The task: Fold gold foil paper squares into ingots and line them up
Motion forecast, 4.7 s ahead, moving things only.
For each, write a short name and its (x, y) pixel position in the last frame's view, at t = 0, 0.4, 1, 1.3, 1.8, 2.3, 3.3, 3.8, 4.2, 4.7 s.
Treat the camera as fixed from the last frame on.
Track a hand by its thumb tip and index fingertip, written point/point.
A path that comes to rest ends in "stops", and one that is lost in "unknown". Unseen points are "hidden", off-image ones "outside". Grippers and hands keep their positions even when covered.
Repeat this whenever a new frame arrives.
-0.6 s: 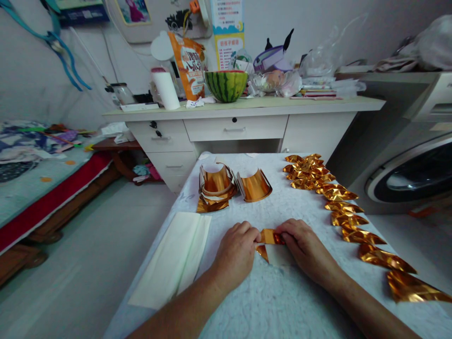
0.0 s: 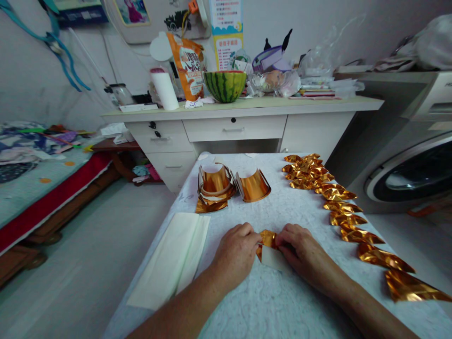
gold foil paper square: (269, 244) (268, 244) (263, 239) (264, 239) (265, 239) (265, 237) stops
left hand: (256, 244)/(263, 247) (255, 242)/(262, 241) (251, 234)/(259, 239) (257, 245)/(264, 244) (256, 245)/(260, 249) (265, 258)/(264, 248) (270, 265)/(270, 257) (269, 262)/(270, 260) (267, 255)/(269, 261) (268, 253)/(269, 257)
right hand: (282, 244)/(278, 252) (282, 246)/(276, 253) (283, 251)/(269, 251) (286, 274)/(270, 251) (287, 265)/(269, 256) (279, 257)/(268, 256) (274, 258)/(266, 256) (278, 257)/(272, 259) (279, 249)/(273, 251) (275, 248)/(274, 250)

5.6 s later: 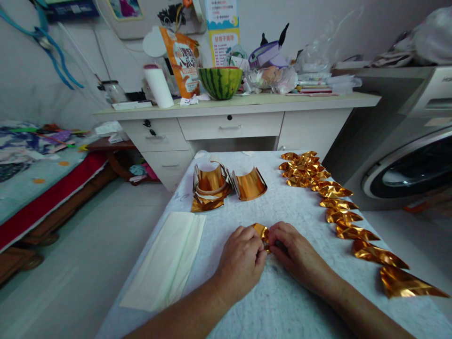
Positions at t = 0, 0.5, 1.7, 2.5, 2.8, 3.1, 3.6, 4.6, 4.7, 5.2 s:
gold foil paper square: (263, 234) (263, 235) (261, 236) (259, 235) (260, 236) (260, 236) (260, 237) (254, 238) (254, 238) (257, 241)
left hand: (261, 251)/(263, 256) (261, 250)/(264, 254) (266, 253)/(270, 254) (266, 260)/(267, 262) (265, 259)/(265, 264) (264, 259)/(265, 263) (261, 258)/(268, 264) (238, 234)/(244, 233) (240, 234)/(245, 235) (245, 243)/(248, 243)
right hand: (272, 245)/(271, 250) (272, 245)/(271, 248) (275, 245)/(267, 246) (270, 246)/(268, 244) (273, 247)/(267, 244) (279, 246)/(267, 243) (283, 252)/(267, 245) (271, 250)/(265, 253) (271, 249)/(263, 251) (275, 248)/(271, 250)

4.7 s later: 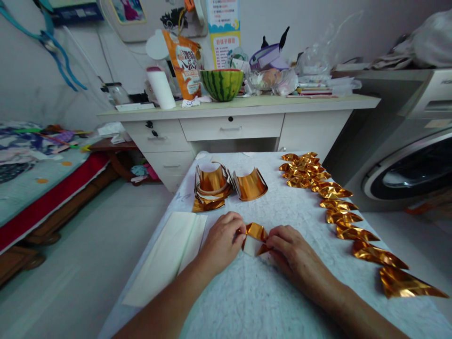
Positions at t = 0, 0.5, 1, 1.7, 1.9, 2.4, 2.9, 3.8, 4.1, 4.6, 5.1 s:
left hand: (240, 233)/(246, 235) (246, 243)/(249, 242) (247, 245)/(250, 250) (245, 260)/(252, 253) (246, 259)/(253, 253) (249, 260)/(253, 253) (251, 258)/(253, 251) (253, 261)/(253, 251) (254, 261)/(253, 249) (254, 257)/(254, 248) (252, 246)/(252, 249)
right hand: (271, 249)/(264, 251) (275, 248)/(272, 249) (273, 254)/(265, 255) (271, 254)/(265, 254) (271, 256)/(264, 255) (270, 255)/(262, 252) (268, 255)/(264, 258) (264, 259)/(264, 265) (270, 257)/(263, 257) (267, 253)/(269, 260) (274, 251)/(271, 229)

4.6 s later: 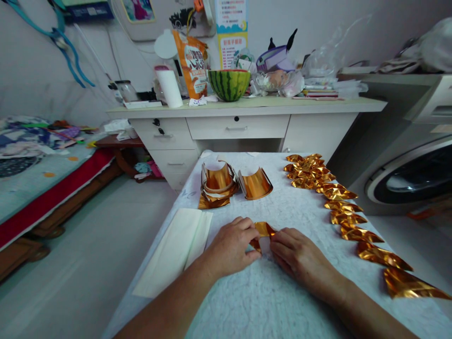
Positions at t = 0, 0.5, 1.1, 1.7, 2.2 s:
left hand: (259, 254)/(260, 246) (257, 243)/(257, 247) (257, 243)/(258, 246) (261, 243)/(263, 249) (257, 237)/(256, 243)
right hand: (272, 251)/(274, 258) (279, 249)/(276, 227) (278, 240)/(274, 247) (276, 242)/(269, 245) (276, 233)/(274, 242)

